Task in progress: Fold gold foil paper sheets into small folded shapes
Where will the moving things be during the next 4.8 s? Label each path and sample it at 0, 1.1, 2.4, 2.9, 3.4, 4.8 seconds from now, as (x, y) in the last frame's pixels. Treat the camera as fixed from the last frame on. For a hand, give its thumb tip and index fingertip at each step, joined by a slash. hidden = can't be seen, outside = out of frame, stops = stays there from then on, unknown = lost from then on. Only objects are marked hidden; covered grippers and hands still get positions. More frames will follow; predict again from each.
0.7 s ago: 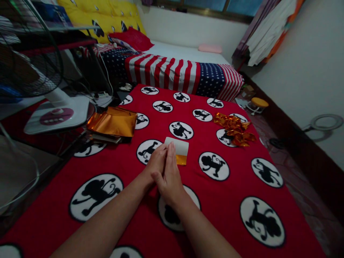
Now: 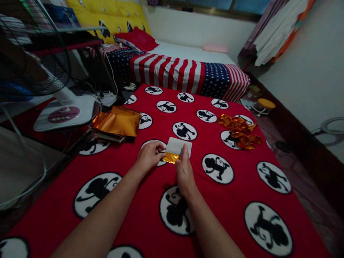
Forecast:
right hand: (177, 160)/(185, 145) (189, 153)/(189, 152) (187, 158)/(190, 158) (169, 163)/(172, 145) (159, 173)/(175, 153) (169, 180)/(184, 158)

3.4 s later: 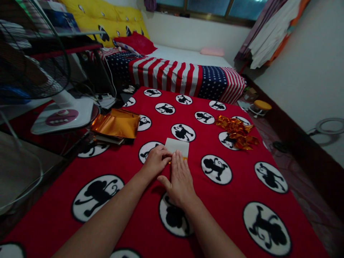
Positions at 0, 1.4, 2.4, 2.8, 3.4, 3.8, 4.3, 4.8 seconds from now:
gold foil sheet with white backing: (178, 148) (176, 153) (177, 152) (183, 157) (189, 163) (183, 167) (179, 165) (180, 164)
left hand: (170, 157)/(174, 158) (168, 158)/(172, 158) (159, 157)/(170, 152) (170, 161)/(174, 158) (184, 151)/(182, 152) (177, 155)/(173, 141) (176, 155)/(177, 151) (178, 161)/(179, 151)
right hand: (158, 175)/(174, 154) (168, 182)/(183, 159) (187, 167)/(186, 154) (193, 160)/(193, 162) (204, 141)/(199, 145) (192, 154)/(195, 149) (186, 163)/(186, 156) (186, 163)/(186, 154)

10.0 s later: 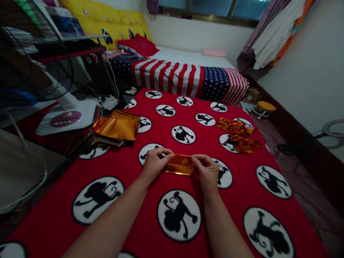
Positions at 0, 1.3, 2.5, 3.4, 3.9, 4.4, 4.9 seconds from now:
gold foil sheet with white backing: (180, 165) (179, 169) (177, 175) (177, 173) (177, 176) (179, 178) (183, 182)
left hand: (174, 154)/(173, 154) (179, 158)/(179, 158) (180, 163)/(180, 166) (176, 160)/(176, 163) (179, 162)/(179, 164) (180, 165)/(181, 166) (177, 169)/(178, 170)
right hand: (192, 158)/(193, 157) (192, 159)/(192, 159) (185, 165)/(186, 168) (192, 164)/(192, 168) (183, 165)/(183, 163) (184, 166)/(184, 169) (183, 169)/(185, 172)

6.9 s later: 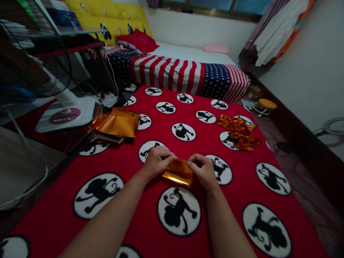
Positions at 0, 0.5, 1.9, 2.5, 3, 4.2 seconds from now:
gold foil sheet with white backing: (179, 172) (180, 172) (182, 171) (179, 166) (178, 168) (172, 165)
left hand: (178, 157)/(177, 161) (178, 156)/(178, 160) (170, 152)/(170, 155) (173, 154)/(172, 157) (173, 156)/(169, 159) (174, 158)/(173, 158)
right hand: (188, 163)/(189, 166) (187, 159)/(188, 158) (187, 160)/(189, 164) (190, 156)/(190, 162) (188, 157)/(189, 162) (179, 156)/(178, 157)

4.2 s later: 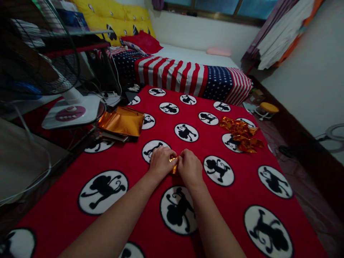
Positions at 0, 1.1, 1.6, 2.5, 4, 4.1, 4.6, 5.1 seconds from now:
gold foil sheet with white backing: (175, 165) (181, 167) (178, 167) (181, 166) (179, 166) (177, 166) (183, 164) (180, 165)
left hand: (176, 158)/(175, 158) (175, 158)/(176, 158) (174, 158)/(176, 158) (174, 158)/(176, 158) (176, 159)/(173, 158) (176, 158)/(173, 158) (177, 158)/(173, 158) (165, 158)/(171, 155)
right hand: (182, 157)/(181, 157) (192, 162)/(192, 163) (181, 161)/(183, 162) (188, 163)/(190, 165) (184, 161)/(185, 162) (180, 160)/(182, 161) (195, 163)/(196, 165) (195, 161)/(197, 164)

